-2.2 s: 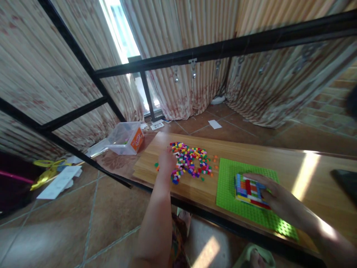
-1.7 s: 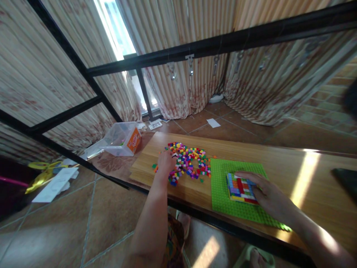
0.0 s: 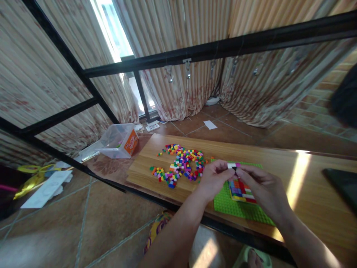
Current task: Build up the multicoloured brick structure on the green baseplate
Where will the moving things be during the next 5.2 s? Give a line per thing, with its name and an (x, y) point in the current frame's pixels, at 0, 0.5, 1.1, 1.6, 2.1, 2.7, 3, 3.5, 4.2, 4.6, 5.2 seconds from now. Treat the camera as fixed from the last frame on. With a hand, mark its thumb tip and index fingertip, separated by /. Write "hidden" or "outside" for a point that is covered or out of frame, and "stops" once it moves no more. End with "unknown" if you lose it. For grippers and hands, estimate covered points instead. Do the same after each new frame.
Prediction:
white brick: (231, 165) (230, 169) (224, 170) (184, 157) (177, 159) (170, 160) stops
small pink brick: (238, 165) (237, 169) (229, 171) (205, 161) hidden hidden hidden hidden hidden hidden hidden
long red brick: hidden hidden hidden hidden hidden (168, 146) (177, 141) (274, 161) (274, 180) (267, 180) (268, 181)
left hand: (240, 171)/(233, 172) (238, 174)/(233, 175) (231, 174)/(227, 176) (185, 161)/(187, 165) (168, 163)/(173, 163) (159, 159)/(164, 159) (161, 158)/(166, 157) (203, 164)/(207, 164) (245, 196)/(247, 167) (254, 197)/(251, 165) (252, 196)/(250, 166)
right hand: (237, 171)/(234, 167) (235, 172)/(233, 173) (227, 171)/(226, 172) (206, 162)/(206, 167) (184, 154)/(185, 157) (169, 148)/(169, 150) (174, 143)/(173, 145) (269, 165)/(270, 164) (280, 185)/(275, 185) (273, 185)/(269, 186) (274, 186)/(268, 186)

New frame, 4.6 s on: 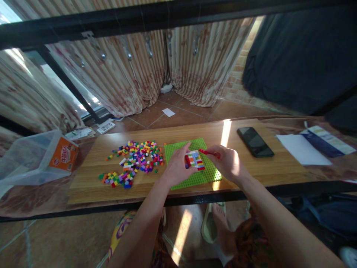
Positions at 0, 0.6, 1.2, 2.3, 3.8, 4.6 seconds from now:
long red brick: (204, 152) (204, 153) (196, 169) (195, 169) (182, 158) (186, 160)
left hand: (197, 169)/(192, 143) (197, 168)/(192, 145) (190, 174)/(188, 146) (191, 168)/(186, 149) (180, 159)/(183, 158) (183, 161)/(185, 160)
right hand: (207, 155)/(206, 156) (208, 155)/(205, 156) (200, 168)/(196, 169) (200, 168)/(200, 170) (186, 163)/(186, 165) (188, 164)/(191, 166)

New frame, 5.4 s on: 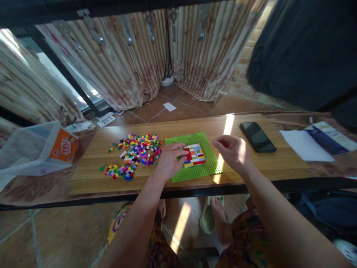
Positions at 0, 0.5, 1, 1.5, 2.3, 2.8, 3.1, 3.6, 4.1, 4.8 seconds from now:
left hand: (186, 157)/(190, 155) (188, 157)/(191, 156) (190, 162)/(190, 154) (201, 163)/(202, 152) (198, 162)/(200, 144) (196, 163)/(201, 145) (185, 159)/(191, 139) (182, 158)/(186, 140) (171, 153)/(173, 137) (144, 155)/(149, 148)
right hand: (213, 142)/(213, 147) (209, 146)/(209, 150) (209, 146)/(208, 150) (209, 147)/(208, 151) (207, 153)/(205, 156) (201, 153)/(201, 157) (198, 153)/(199, 157) (194, 153)/(200, 156) (207, 143)/(208, 139) (197, 162)/(192, 144)

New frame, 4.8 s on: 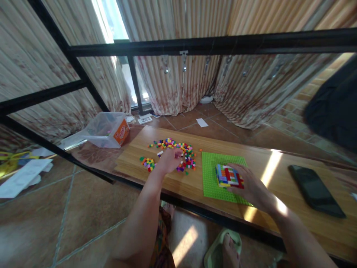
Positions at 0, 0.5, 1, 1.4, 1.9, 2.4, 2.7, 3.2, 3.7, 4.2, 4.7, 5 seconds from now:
small red brick: hidden hidden (202, 163) (221, 171) (234, 173) (248, 171) (242, 174) stops
left hand: (179, 159)/(184, 154) (183, 166)/(185, 164) (204, 167)/(208, 166) (221, 173)/(228, 171) (233, 176)/(234, 163) (224, 169)/(224, 160) (223, 171)/(223, 162) (223, 172)/(224, 164) stops
right hand: (228, 185)/(227, 166) (224, 178)/(225, 164) (245, 164)/(242, 161) (252, 165)/(249, 164) (239, 174)/(231, 171) (249, 172)/(246, 172) (244, 175)/(242, 175) (242, 175)/(239, 175) stops

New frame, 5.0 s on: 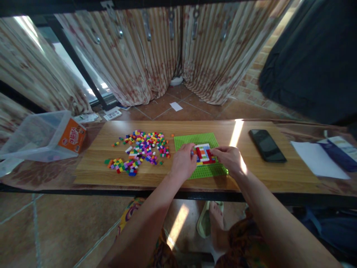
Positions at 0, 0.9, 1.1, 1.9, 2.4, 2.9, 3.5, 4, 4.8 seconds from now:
small blue brick: hidden hidden hidden (156, 152) (192, 154) (209, 152) (212, 151) (213, 153) (210, 154)
left hand: (195, 155)/(196, 147) (141, 147)/(146, 143) (136, 159)/(143, 156) (157, 156)/(159, 154) (196, 159)/(195, 156) (209, 155)/(204, 154) (198, 150)/(196, 150) (199, 151)/(197, 151) (198, 155)/(199, 154)
right hand: (210, 150)/(210, 152) (219, 140)/(219, 143) (210, 144)/(209, 146) (193, 149)/(192, 150) (194, 155)/(192, 153) (212, 153)/(209, 149) (213, 153)/(209, 149) (214, 154)/(213, 154) (210, 154)/(209, 152)

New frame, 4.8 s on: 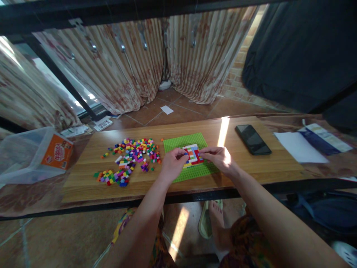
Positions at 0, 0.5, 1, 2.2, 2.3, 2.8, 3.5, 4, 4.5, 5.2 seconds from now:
small purple brick: hidden hidden hidden hidden hidden hidden hidden hidden (144, 157) (181, 149)
left hand: (188, 157)/(189, 156) (189, 157)/(190, 156) (194, 158)/(196, 150) (186, 158)/(188, 151) (186, 158)/(188, 151) (170, 152)/(171, 145) (128, 171)/(133, 168) (140, 164)/(144, 162) (144, 161)/(144, 158) (182, 152)/(182, 148)
right hand: (199, 155)/(198, 153) (199, 153)/(199, 153) (196, 156)/(193, 153) (200, 156)/(201, 155) (200, 156)/(200, 155) (214, 141)/(216, 145) (208, 147)/(213, 145) (205, 146)/(209, 145) (205, 146)/(209, 146) (184, 151)/(183, 150)

